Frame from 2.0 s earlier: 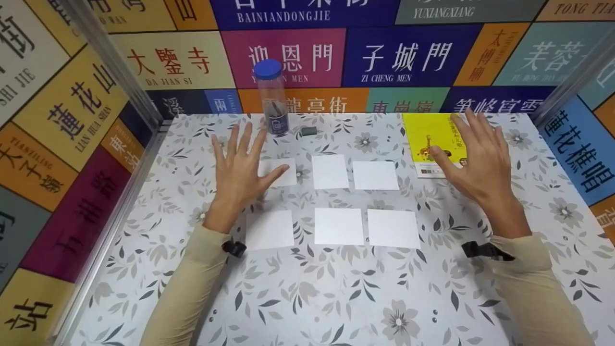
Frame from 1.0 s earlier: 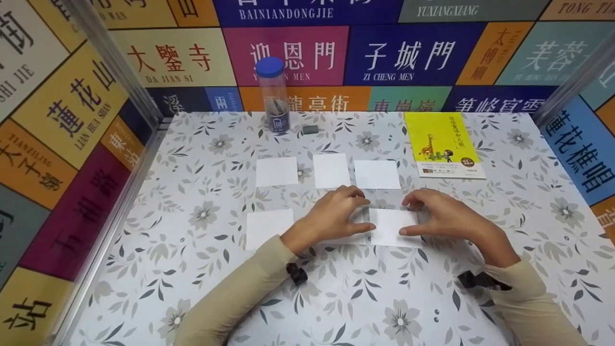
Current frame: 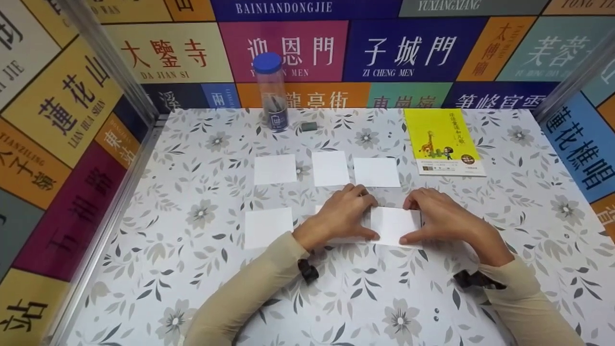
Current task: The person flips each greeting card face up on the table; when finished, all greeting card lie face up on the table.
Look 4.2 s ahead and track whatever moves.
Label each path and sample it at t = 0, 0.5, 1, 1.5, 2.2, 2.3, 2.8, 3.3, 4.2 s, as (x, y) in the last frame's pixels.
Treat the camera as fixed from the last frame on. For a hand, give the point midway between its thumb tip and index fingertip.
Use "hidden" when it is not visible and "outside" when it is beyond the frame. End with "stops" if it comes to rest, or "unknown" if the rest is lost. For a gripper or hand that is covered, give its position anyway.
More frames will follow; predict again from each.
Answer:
sunflower greeting card: (396, 226) (396, 226) (402, 213) (402, 200) (392, 204) (393, 204) (397, 209) (400, 213) (418, 213)
left hand: (382, 217) (381, 208) (393, 198) (409, 194) (383, 190) (383, 190) (391, 191) (389, 224) (352, 214)
right hand: (409, 221) (410, 215) (416, 193) (408, 186) (412, 191) (413, 194) (410, 192) (424, 214) (401, 194)

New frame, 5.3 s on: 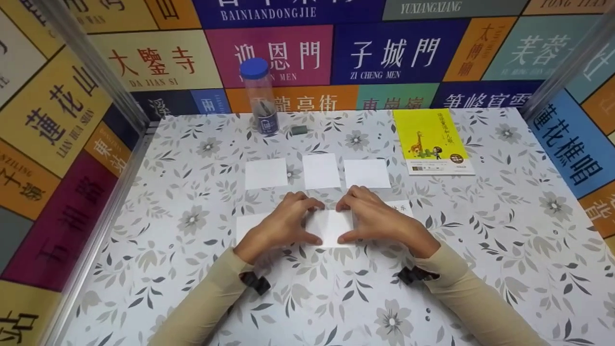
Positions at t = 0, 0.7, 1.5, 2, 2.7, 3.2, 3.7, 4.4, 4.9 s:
red calligraphy card (师恩难忘): (331, 228) (326, 228) (317, 198) (320, 204) (327, 220) (329, 223) (330, 222) (335, 216) (335, 216)
red calligraphy card (桃李满天下): (251, 227) (251, 227) (251, 227) (251, 227) (251, 227) (251, 227) (251, 227) (251, 227) (264, 224)
left hand: (328, 221) (326, 212) (333, 188) (322, 185) (324, 213) (327, 216) (313, 210) (260, 223) (261, 222)
right hand: (345, 221) (343, 217) (339, 182) (346, 187) (347, 217) (349, 218) (342, 210) (289, 227) (277, 225)

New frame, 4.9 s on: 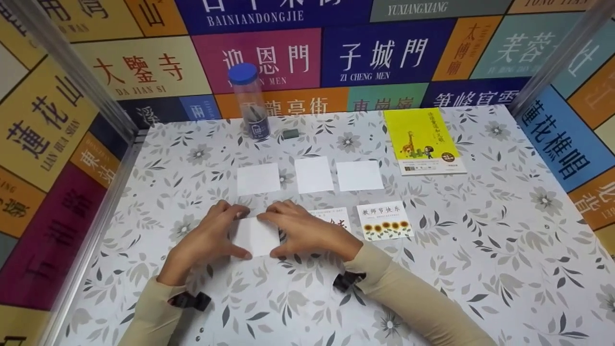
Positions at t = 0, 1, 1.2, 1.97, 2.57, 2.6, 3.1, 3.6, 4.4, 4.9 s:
red calligraphy card (桃李满天下): (256, 236) (253, 220) (247, 214) (248, 222) (247, 224) (247, 226) (238, 231) (241, 242) (252, 236) (251, 234)
left hand: (256, 229) (261, 201) (260, 197) (256, 201) (250, 200) (251, 202) (237, 214) (240, 230) (248, 228) (247, 200)
right hand: (271, 231) (262, 195) (262, 199) (269, 194) (266, 202) (265, 203) (262, 232) (264, 240) (270, 235) (280, 210)

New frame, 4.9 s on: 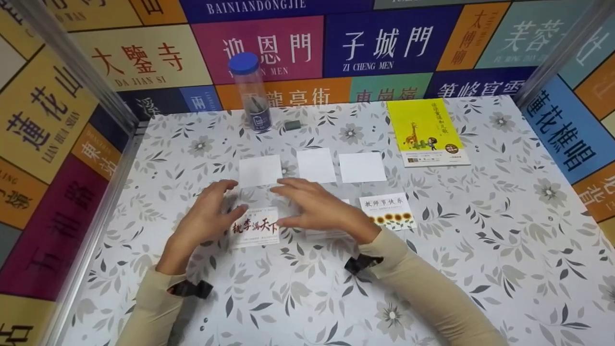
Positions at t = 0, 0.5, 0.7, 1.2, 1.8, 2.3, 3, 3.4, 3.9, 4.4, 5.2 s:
red calligraphy card (老师您辛苦了): (362, 167) (362, 167) (362, 167) (363, 165) (366, 165) (369, 164) (361, 154) (367, 150) (370, 161) stops
left hand: (249, 191) (312, 169) (337, 166) (361, 163) (362, 163) (368, 163) (363, 136) (358, 140) (358, 164) (361, 165) (303, 155)
right hand: (282, 202) (364, 151) (375, 147) (376, 152) (373, 153) (381, 148) (383, 132) (391, 138) (391, 149) (386, 160) (340, 155)

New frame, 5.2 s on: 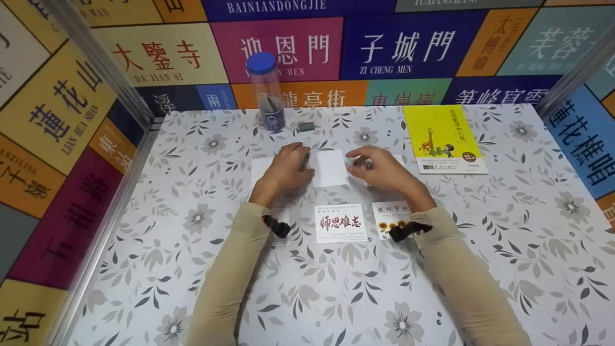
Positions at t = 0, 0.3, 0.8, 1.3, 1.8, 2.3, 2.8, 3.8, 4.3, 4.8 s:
plum blossom greeting card: (331, 167) (323, 167) (326, 166) (321, 168) (320, 166) (324, 155) (320, 145) (329, 166) stops
left hand: (316, 157) (315, 162) (320, 159) (320, 165) (318, 153) (330, 132) (315, 131) (318, 158) (315, 154) (277, 166)
right hand: (354, 159) (334, 170) (333, 168) (329, 164) (336, 146) (330, 137) (341, 138) (344, 171) (343, 168) (309, 180)

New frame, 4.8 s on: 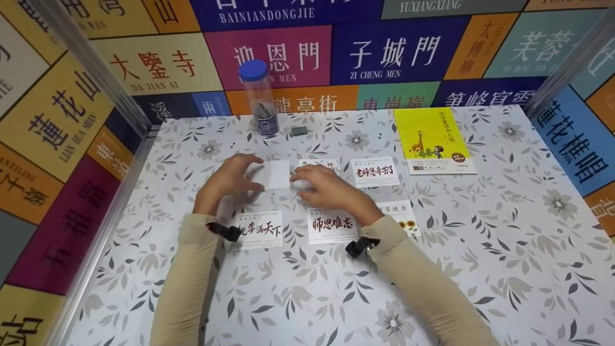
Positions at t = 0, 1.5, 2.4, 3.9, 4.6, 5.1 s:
pink floral greeting card: (271, 175) (256, 172) (253, 160) (251, 161) (257, 169) (257, 170)
left hand: (270, 170) (265, 173) (265, 156) (255, 150) (258, 168) (257, 172)
right hand: (301, 182) (273, 187) (282, 162) (283, 170) (275, 192) (277, 192)

